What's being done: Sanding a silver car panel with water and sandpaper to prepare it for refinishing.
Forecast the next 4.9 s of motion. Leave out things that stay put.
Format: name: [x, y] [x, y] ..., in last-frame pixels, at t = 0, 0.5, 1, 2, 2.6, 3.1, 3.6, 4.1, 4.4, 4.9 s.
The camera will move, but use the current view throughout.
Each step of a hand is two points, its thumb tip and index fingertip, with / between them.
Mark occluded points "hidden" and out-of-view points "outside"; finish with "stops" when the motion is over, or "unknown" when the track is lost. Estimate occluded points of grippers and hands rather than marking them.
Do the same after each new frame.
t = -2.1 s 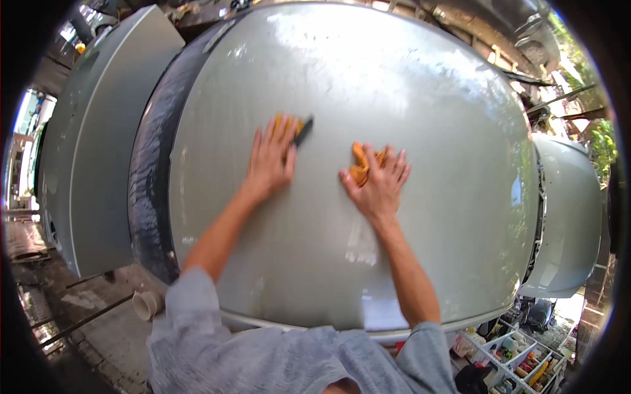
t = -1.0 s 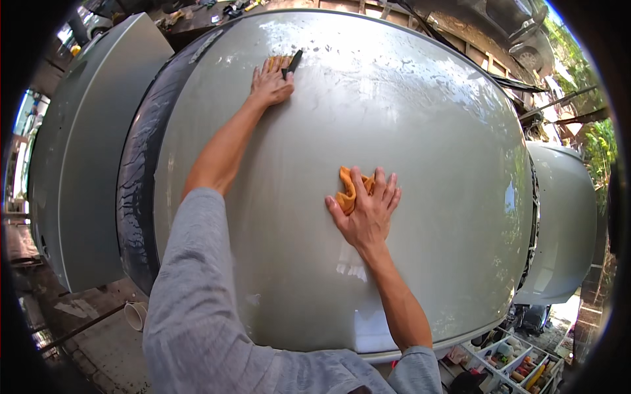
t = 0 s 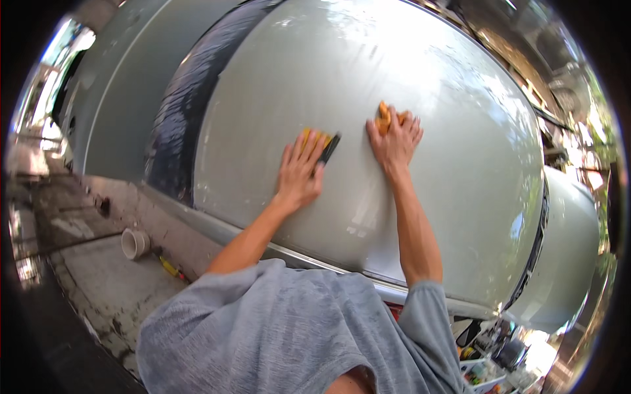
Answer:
yellow and black sandpaper: [319, 144] [264, 99] [268, 120] [326, 216] [250, 124] [253, 168] [269, 212] [262, 208] [232, 192] [257, 195]
orange cloth: [389, 119] [337, 153] [331, 167] [335, 175] [206, 183] [188, 196] [186, 189] [191, 186] [194, 186] [195, 192]
left hand: [310, 156]/[309, 129] [279, 126]/[273, 102] [269, 135]/[263, 118] [345, 178]/[334, 176] [208, 184]/[197, 180] [200, 193]/[187, 186] [195, 188]/[185, 183] [197, 187]/[190, 185] [197, 188]/[188, 183] [200, 191]/[187, 185]
right hand: [365, 126]/[387, 108] [325, 161]/[344, 138] [312, 182]/[333, 156] [327, 217]/[318, 191] [256, 153]/[246, 130] [269, 190]/[254, 170] [278, 229]/[258, 214] [290, 235]/[265, 222] [265, 217]/[238, 206] [263, 207]/[253, 187]

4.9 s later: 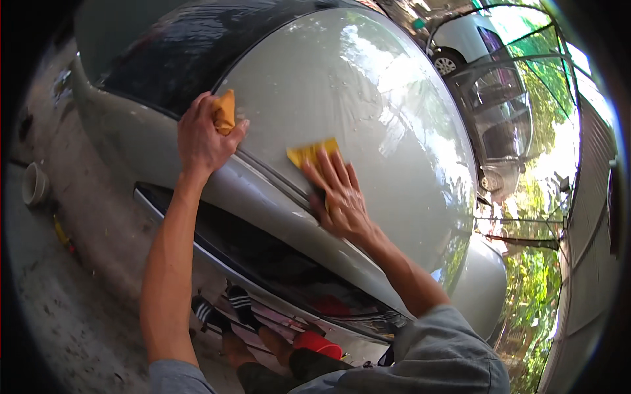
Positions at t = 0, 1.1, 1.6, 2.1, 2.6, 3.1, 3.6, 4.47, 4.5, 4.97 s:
yellow and black sandpaper: [314, 157] [309, 134] [337, 48] [333, 66] [343, 115] [307, 51] [300, 60] [292, 66] [300, 59] [316, 151]
orange cloth: [225, 111] [189, 110] [218, 97] [194, 104] [189, 107] [215, 100] [216, 98] [199, 106] [207, 100] [206, 86]
left hand: [235, 113]/[219, 96] [200, 109]/[190, 96] [222, 99]/[212, 92] [213, 103]/[205, 98] [204, 106]/[194, 101] [222, 103]/[208, 93] [221, 103]/[206, 93] [212, 106]/[203, 98] [218, 101]/[209, 94] [212, 95]/[204, 97]
right hand: [315, 174]/[311, 146] [307, 154]/[305, 124] [313, 81]/[316, 62] [330, 96]/[338, 73] [335, 130]/[344, 102] [267, 77]/[279, 51] [247, 66]/[276, 46] [263, 63]/[282, 42] [265, 65]/[282, 42] [311, 185]/[284, 158]

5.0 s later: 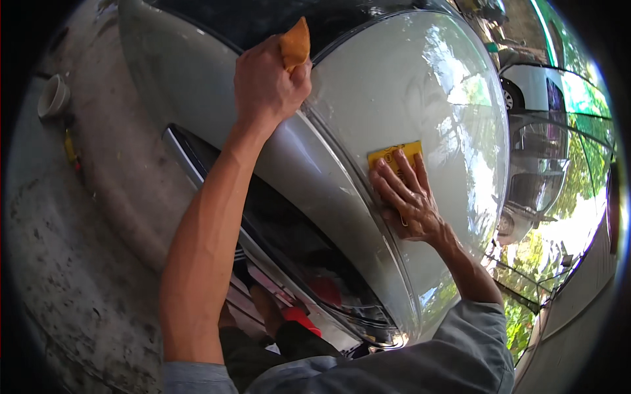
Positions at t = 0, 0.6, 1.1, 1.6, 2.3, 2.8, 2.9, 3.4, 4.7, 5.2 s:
yellow and black sandpaper: [395, 162] [383, 162] [424, 126] [394, 121] [356, 72] [358, 69] [390, 52] [341, 77] [338, 92] [344, 93]
orange cloth: [295, 44] [267, 37] [263, 43] [396, 86] [258, 45] [258, 47] [269, 45] [264, 43] [262, 45] [268, 39]
left hand: [300, 58]/[289, 56] [293, 42]/[272, 41] [281, 51]/[275, 37] [390, 89]/[390, 76] [268, 41]/[260, 41] [273, 44]/[265, 46] [275, 46]/[267, 48] [278, 47]/[268, 46] [277, 40]/[269, 41] [282, 45]/[272, 48]
right hand: [376, 192]/[362, 158] [367, 195]/[351, 161] [412, 142]/[416, 111] [353, 136]/[358, 98] [308, 78]/[331, 48] [318, 61]/[346, 39] [330, 51]/[359, 33] [337, 128]/[317, 93] [310, 100]/[311, 70] [336, 132]/[314, 98]

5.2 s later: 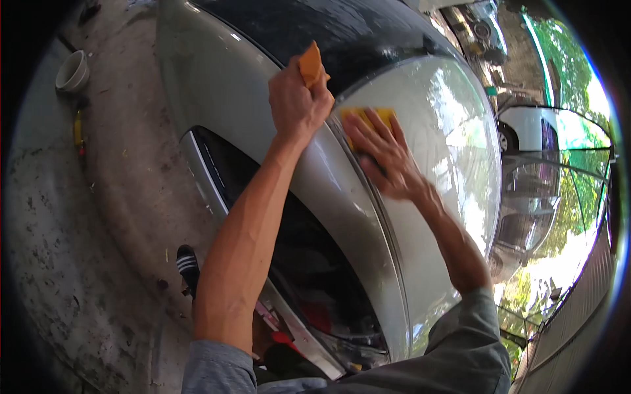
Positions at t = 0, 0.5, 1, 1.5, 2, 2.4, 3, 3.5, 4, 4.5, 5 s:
yellow and black sandpaper: [369, 124] [407, 199] [389, 155] [366, 116] [365, 119] [378, 103] [383, 142] [367, 133] [409, 221] [360, 115] [372, 117]
orange cloth: [312, 65] [306, 60] [310, 61] [309, 62] [303, 73] [296, 73] [302, 68] [297, 65] [298, 58] [307, 62] [300, 69]
left hand: [323, 73]/[313, 74] [321, 62]/[310, 64] [320, 67]/[310, 65] [320, 72]/[309, 71] [313, 74]/[305, 74] [309, 71]/[301, 72] [311, 73]/[303, 74] [309, 66]/[299, 66] [312, 63]/[299, 60] [317, 71]/[308, 68] [314, 71]/[303, 73]
right hand: [358, 157]/[343, 124] [388, 228]/[381, 193] [377, 188]/[367, 152] [334, 134]/[337, 105] [327, 116]/[349, 91] [336, 97]/[361, 81] [361, 162]/[357, 125] [360, 190]/[350, 153] [387, 248]/[378, 217] [340, 150]/[334, 114] [334, 115]/[351, 89]

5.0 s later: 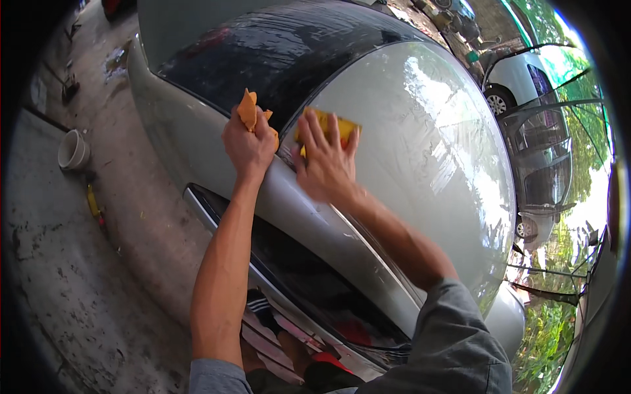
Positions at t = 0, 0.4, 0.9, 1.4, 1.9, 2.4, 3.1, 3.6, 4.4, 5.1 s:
yellow and black sandpaper: [331, 129] [358, 111] [418, 159] [430, 180] [364, 124] [339, 102] [331, 126] [329, 147] [398, 210] [406, 225]
orange cloth: [248, 110] [254, 109] [405, 151] [256, 90] [235, 114] [248, 110] [259, 106] [254, 107] [232, 100] [224, 115]
left hand: [260, 108]/[254, 112] [279, 115]/[251, 99] [407, 155]/[404, 146] [274, 110]/[265, 91] [261, 116]/[240, 100] [273, 116]/[252, 104] [275, 115]/[252, 105] [275, 115]/[254, 105] [251, 105]/[233, 94] [238, 116]/[223, 104]
right hand: [294, 141]/[304, 110] [326, 133]/[336, 106] [390, 172]/[402, 145] [409, 196]/[417, 170] [346, 124]/[358, 97] [309, 107]/[324, 84] [313, 157]/[298, 131] [326, 176]/[303, 155] [398, 238]/[389, 212] [417, 205]/[423, 179]

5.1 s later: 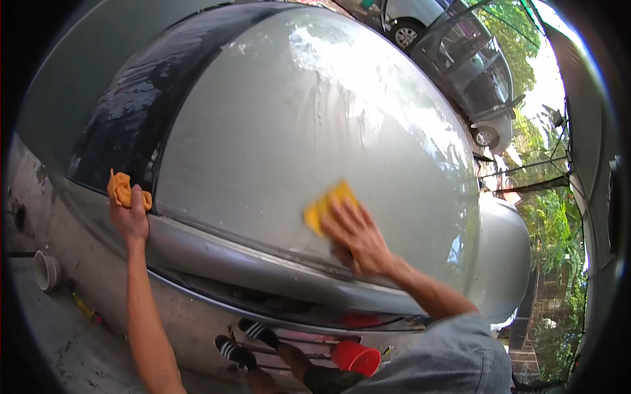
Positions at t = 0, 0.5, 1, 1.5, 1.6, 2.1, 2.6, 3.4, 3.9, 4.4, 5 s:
yellow and black sandpaper: [330, 209] [258, 121] [218, 102] [256, 206] [317, 233] [246, 175] [184, 172] [212, 86] [230, 63] [206, 153] [268, 125]
orange cloth: [124, 190] [132, 182] [140, 173] [126, 183] [129, 173] [130, 179] [137, 179] [140, 181] [138, 189] [130, 194] [127, 196]
left hand: [134, 186]/[121, 179] [146, 177]/[130, 170] [149, 173]/[134, 169] [142, 179]/[130, 176] [141, 174]/[128, 172] [144, 176]/[131, 174] [151, 176]/[135, 171] [149, 184]/[138, 177] [147, 189]/[136, 184] [141, 188]/[132, 183] [140, 191]/[125, 181]
right hand: [335, 183]/[327, 154] [266, 149]/[255, 127] [237, 146]/[218, 128] [297, 245]/[265, 229] [320, 250]/[291, 233] [272, 201]/[242, 176] [191, 185]/[180, 160] [196, 126]/[194, 107] [209, 92]/[212, 70] [217, 166]/[205, 140] [267, 149]/[262, 117]

